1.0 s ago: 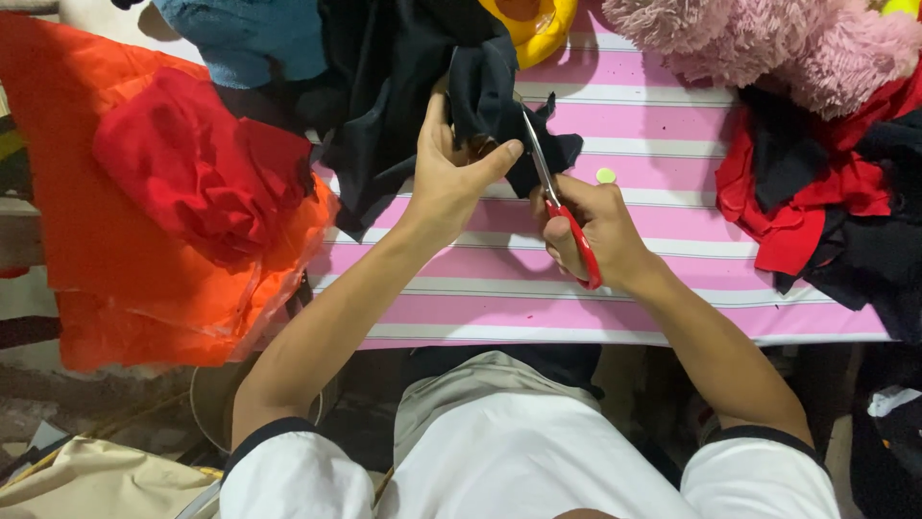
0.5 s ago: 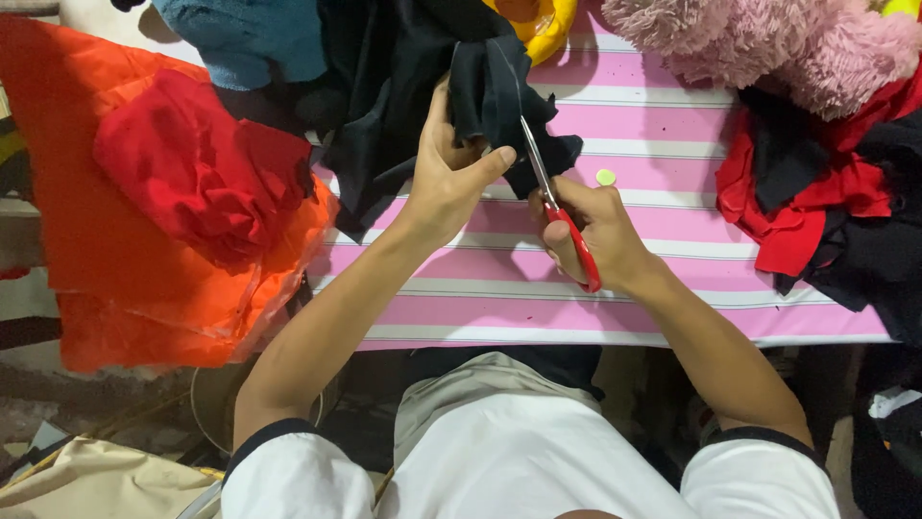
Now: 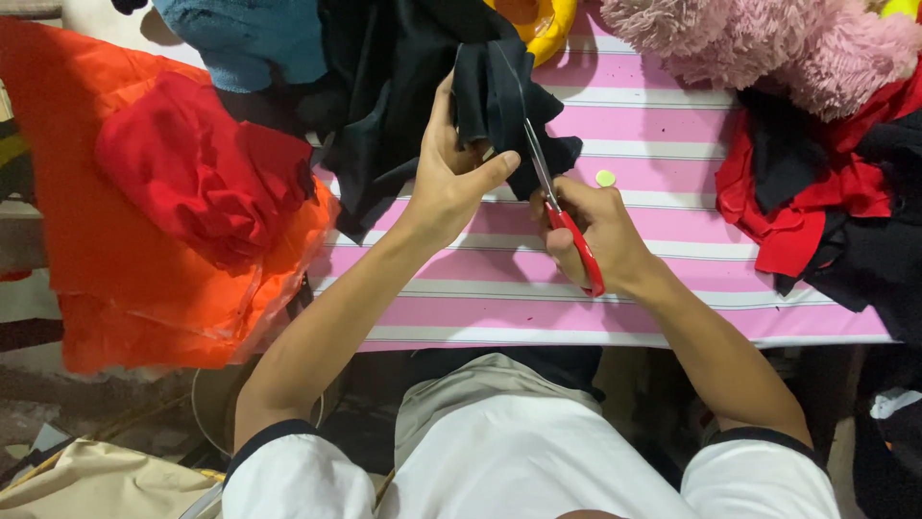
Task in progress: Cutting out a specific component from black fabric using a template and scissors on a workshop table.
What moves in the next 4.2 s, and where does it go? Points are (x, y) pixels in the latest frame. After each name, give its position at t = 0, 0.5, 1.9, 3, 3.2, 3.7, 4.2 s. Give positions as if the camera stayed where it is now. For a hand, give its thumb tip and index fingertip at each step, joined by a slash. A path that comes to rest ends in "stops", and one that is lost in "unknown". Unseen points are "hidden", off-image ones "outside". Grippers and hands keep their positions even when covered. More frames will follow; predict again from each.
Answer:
left hand: (521, 156)/(477, 66) (535, 170)/(487, 73) (542, 173)/(488, 75) (514, 154)/(496, 77) (504, 153)/(488, 78) (512, 166)/(487, 73) (523, 176)/(490, 72)

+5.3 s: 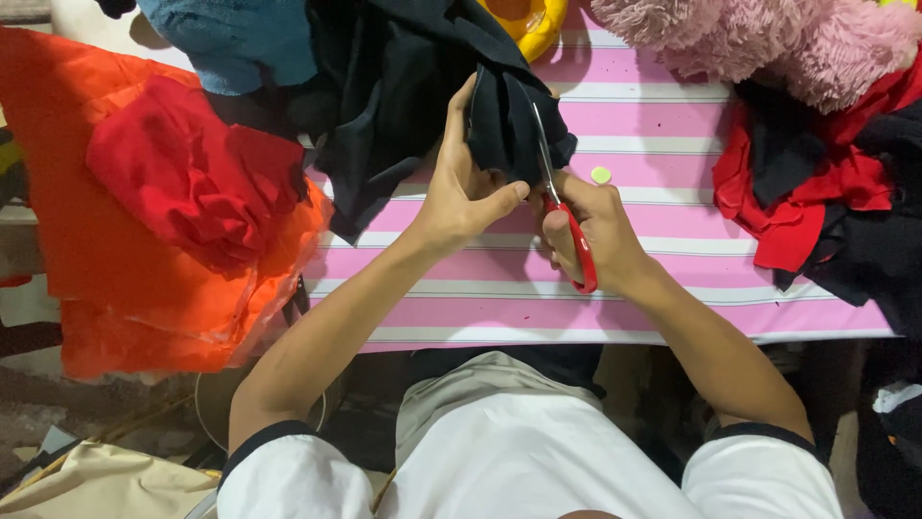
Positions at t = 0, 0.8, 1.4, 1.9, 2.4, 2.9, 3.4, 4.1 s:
red-handled scissors: (555, 199) (551, 200) (552, 198) (551, 198) (581, 187) (596, 174) (638, 160) (630, 159)
left hand: (532, 183)/(493, 74) (527, 181)/(493, 73) (528, 182)/(494, 75) (527, 187)/(485, 74) (502, 183)/(481, 60) (512, 238)/(551, 132) (510, 149)/(506, 152) (526, 177)/(520, 157)
right hand: (552, 217)/(539, 219) (545, 218)/(544, 224) (548, 217)/(546, 224) (546, 217)/(534, 215) (555, 207)/(549, 192) (548, 177)/(553, 184) (593, 155)/(587, 155) (602, 159)/(600, 152)

